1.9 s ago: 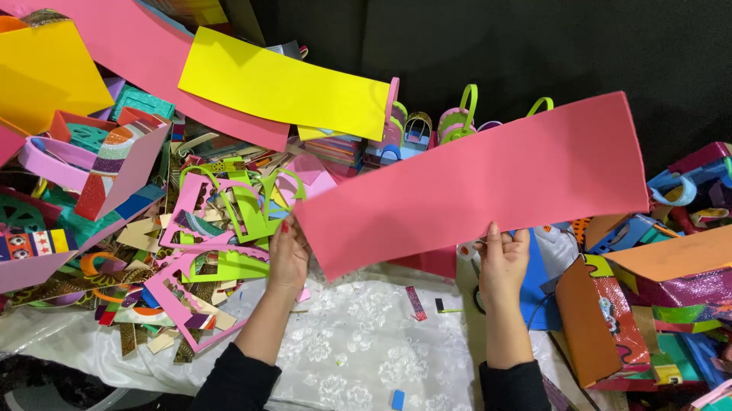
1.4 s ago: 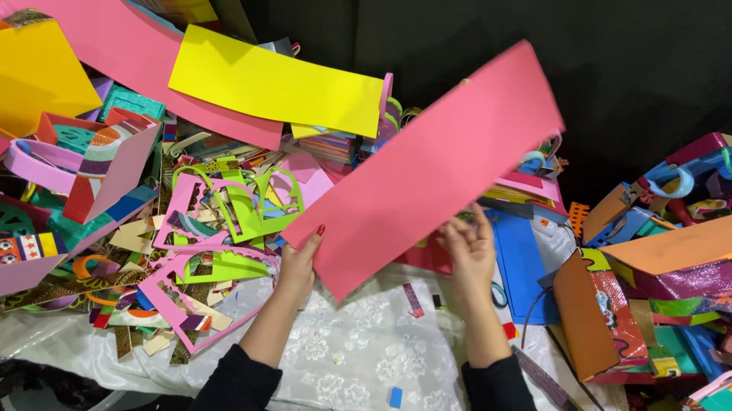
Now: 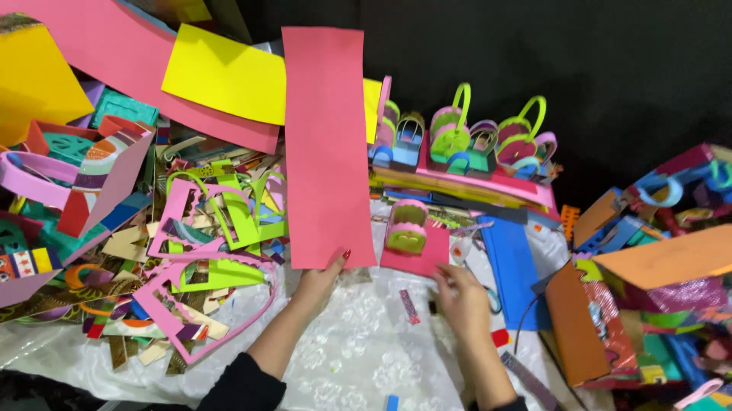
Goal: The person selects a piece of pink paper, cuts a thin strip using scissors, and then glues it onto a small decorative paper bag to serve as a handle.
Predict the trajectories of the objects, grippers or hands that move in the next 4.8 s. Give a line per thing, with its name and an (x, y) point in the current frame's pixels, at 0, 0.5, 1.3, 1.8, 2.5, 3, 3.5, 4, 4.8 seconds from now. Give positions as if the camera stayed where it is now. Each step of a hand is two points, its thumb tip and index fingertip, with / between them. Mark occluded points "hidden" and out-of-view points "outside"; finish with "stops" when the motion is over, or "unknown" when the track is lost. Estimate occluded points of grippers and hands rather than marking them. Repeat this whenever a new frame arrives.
large pink foam sheet with printed back: (328, 148) (330, 134) (337, 134) (340, 139) (338, 136) (325, 129) (327, 136) stops
dark-handled scissors: (489, 292) (482, 279) (429, 274) (403, 258) (392, 258) (383, 271) (378, 265) stops
left hand: (346, 252)/(338, 240) (350, 245)/(342, 247) (348, 244)/(345, 240) (359, 254)/(356, 248) (363, 255)/(367, 264) (365, 242)/(370, 248) (363, 247)/(370, 250) (363, 251)/(368, 256) (363, 249)/(368, 257)
right hand: (433, 278)/(437, 265) (483, 292)/(491, 275) (421, 282)/(423, 270) (389, 265)/(398, 254) (381, 264)/(389, 254) (370, 277)/(373, 279) stops

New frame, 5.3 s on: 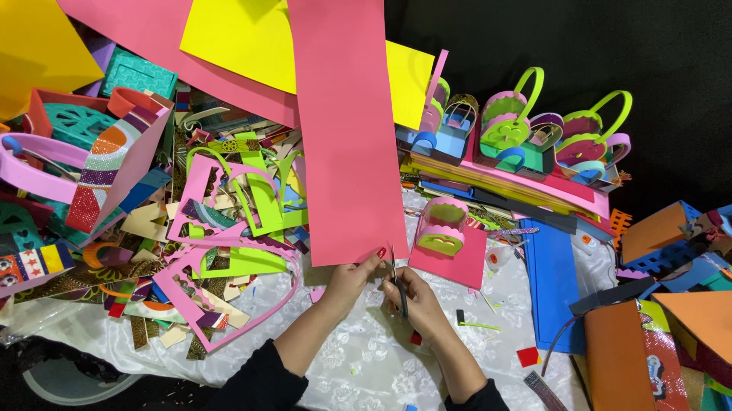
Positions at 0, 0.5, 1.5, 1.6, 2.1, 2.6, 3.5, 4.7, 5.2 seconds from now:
large pink foam sheet with printed back: (348, 129) (346, 129) (339, 127) (340, 128) (351, 137) (346, 137) (345, 139) (343, 147) (353, 142)
dark-handled scissors: (397, 283) (397, 283) (393, 298) (401, 301) (400, 276) (396, 272) (393, 267) (396, 261) (398, 262)
left hand: (380, 254)/(384, 259) (379, 253)/(384, 261) (363, 241)/(363, 253) (366, 242)/(358, 244) (380, 254)/(369, 263) (375, 254)/(361, 256) (372, 253)/(357, 244) (326, 238)/(320, 214) (350, 235)/(349, 223)
right hand: (384, 282)/(387, 285) (383, 283)/(386, 287) (378, 297)/(382, 307) (387, 302)/(390, 306) (383, 273)/(387, 284) (377, 272)/(384, 278) (374, 263)/(380, 271) (379, 265)/(393, 262) (378, 259)/(389, 259)

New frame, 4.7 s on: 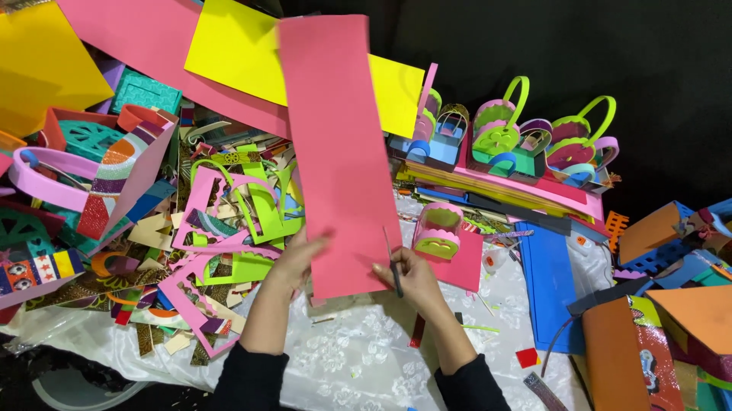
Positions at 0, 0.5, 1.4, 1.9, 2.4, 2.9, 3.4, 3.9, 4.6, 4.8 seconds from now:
large pink foam sheet with printed back: (340, 158) (348, 152) (359, 151) (366, 159) (366, 148) (380, 154) (378, 185) (378, 168) (370, 203) (372, 193)
dark-handled scissors: (393, 266) (395, 267) (404, 264) (405, 260) (406, 257) (412, 253) (412, 251) (413, 251) (411, 260) (413, 262)
left hand: (325, 245)/(319, 222) (347, 240)/(346, 229) (353, 256)/(354, 237) (349, 213)/(343, 199) (349, 224)/(343, 209) (354, 231)/(350, 215) (358, 201)/(348, 174) (353, 215)/(344, 199) (351, 192)/(340, 176) (354, 196)/(343, 185)
right hand: (376, 270)/(391, 267) (375, 264)/(386, 264) (383, 261)/(391, 261) (386, 252)/(391, 258) (388, 253)/(395, 258) (392, 244)/(399, 250) (394, 244)/(400, 248) (395, 244)/(402, 251) (389, 252)/(396, 254) (393, 256)/(400, 259)

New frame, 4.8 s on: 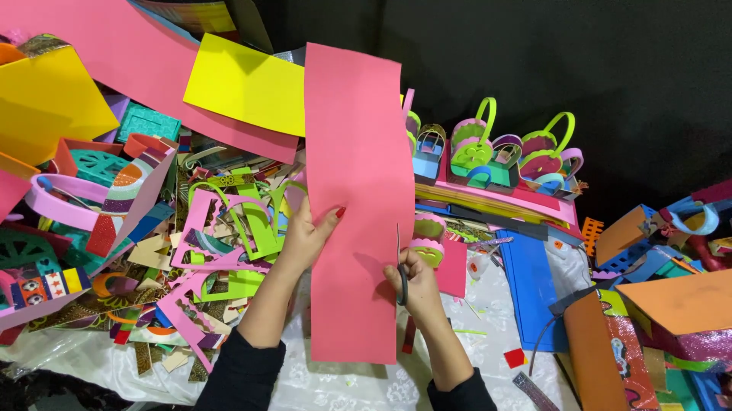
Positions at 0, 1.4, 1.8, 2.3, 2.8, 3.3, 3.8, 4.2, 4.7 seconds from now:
large pink foam sheet with printed back: (360, 205) (367, 216) (366, 218) (371, 226) (373, 233) (370, 240) (371, 241) (372, 259) (371, 276)
dark-handled scissors: (401, 268) (402, 276) (402, 275) (405, 271) (410, 265) (409, 256) (414, 244) (416, 251) (423, 259)
left hand: (344, 208)/(334, 199) (336, 206)/(332, 185) (340, 209)/(336, 186) (347, 214)/(347, 198) (349, 222)/(351, 207) (352, 224)/(354, 208) (363, 199)/(357, 194) (362, 218)/(358, 213) (365, 236)/(361, 228)
right hand: (382, 263)/(390, 267) (384, 269)/(392, 270) (382, 271)/(391, 269) (387, 264)/(394, 265) (391, 259)/(398, 261) (393, 250)/(400, 256) (398, 239)/(403, 247) (400, 243)/(407, 251) (404, 247)/(407, 254)

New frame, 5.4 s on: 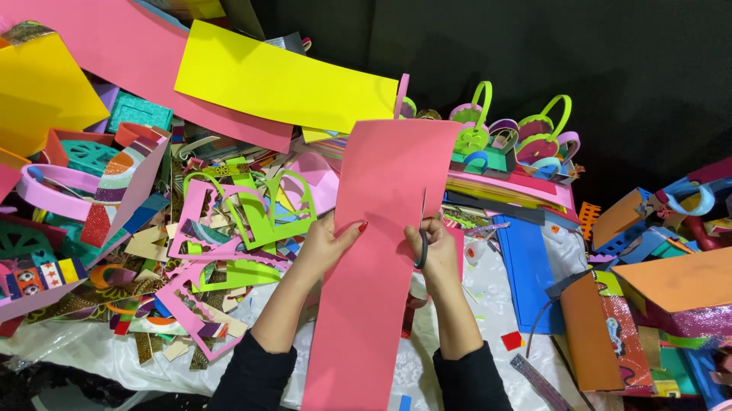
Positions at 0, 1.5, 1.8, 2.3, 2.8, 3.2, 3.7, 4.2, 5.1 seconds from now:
large pink foam sheet with printed back: (371, 263) (373, 272) (371, 275) (364, 280) (360, 275) (379, 257) (285, 136) (267, 130) (258, 177)
dark-handled scissors: (422, 233) (427, 224) (431, 220) (438, 213) (432, 222) (439, 226) (453, 243) (443, 248) (437, 249)
thin pink foam strip: hidden (429, 294) (429, 294) (436, 294) (430, 286) (426, 286) (421, 254) (415, 252) (410, 252)
left hand: (366, 225)/(360, 220) (370, 216)/(360, 195) (372, 221)/(363, 202) (374, 228)/(367, 208) (358, 218)/(353, 202) (347, 241)/(346, 210) (248, 153)/(244, 139) (204, 128)/(219, 126) (206, 167)/(211, 174)
right hand: (406, 223)/(410, 231) (414, 215)/(416, 225) (416, 211)/(419, 223) (428, 201)/(425, 213) (405, 218)/(417, 211) (413, 219)/(427, 210) (432, 233)/(444, 229) (424, 239)/(435, 234) (418, 240)/(429, 236)

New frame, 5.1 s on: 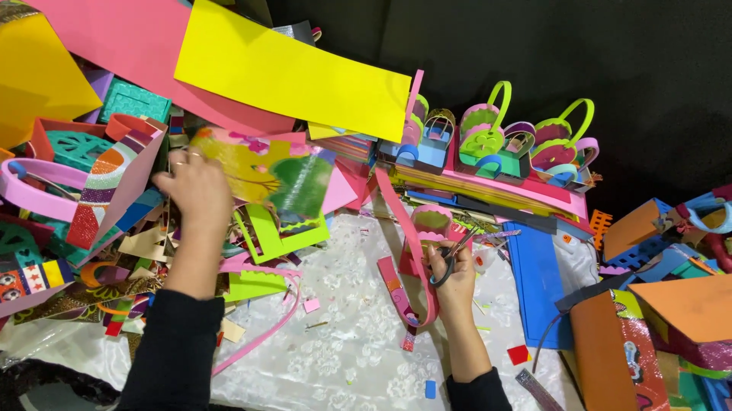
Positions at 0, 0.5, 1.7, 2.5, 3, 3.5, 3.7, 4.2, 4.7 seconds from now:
large pink foam sheet with printed back: (263, 174) (253, 170) (251, 162) stops
dark-handled scissors: (448, 258) (447, 259) (447, 260) (439, 275) (463, 276) (461, 268) (465, 266) (438, 290) (438, 295)
thin pink foam strip: (420, 260) (417, 269) (417, 271) (399, 227) (330, 156) (331, 178) (330, 170) (334, 154) (337, 157)
left hand: (209, 162)/(213, 169) (311, 194)/(289, 161) (318, 206)/(296, 149) (390, 223)/(393, 213) (304, 148)/(299, 141) (388, 225)/(381, 211) (383, 224)/(379, 207) (406, 261)/(405, 235) (406, 266)/(405, 240)
right hand: (429, 248)/(441, 244) (428, 253)/(438, 247) (424, 253)/(438, 247) (404, 281)/(426, 247) (433, 282)/(441, 260) (433, 269)/(443, 253) (437, 263)/(449, 250) (415, 295)/(425, 271) (413, 304)/(420, 285)

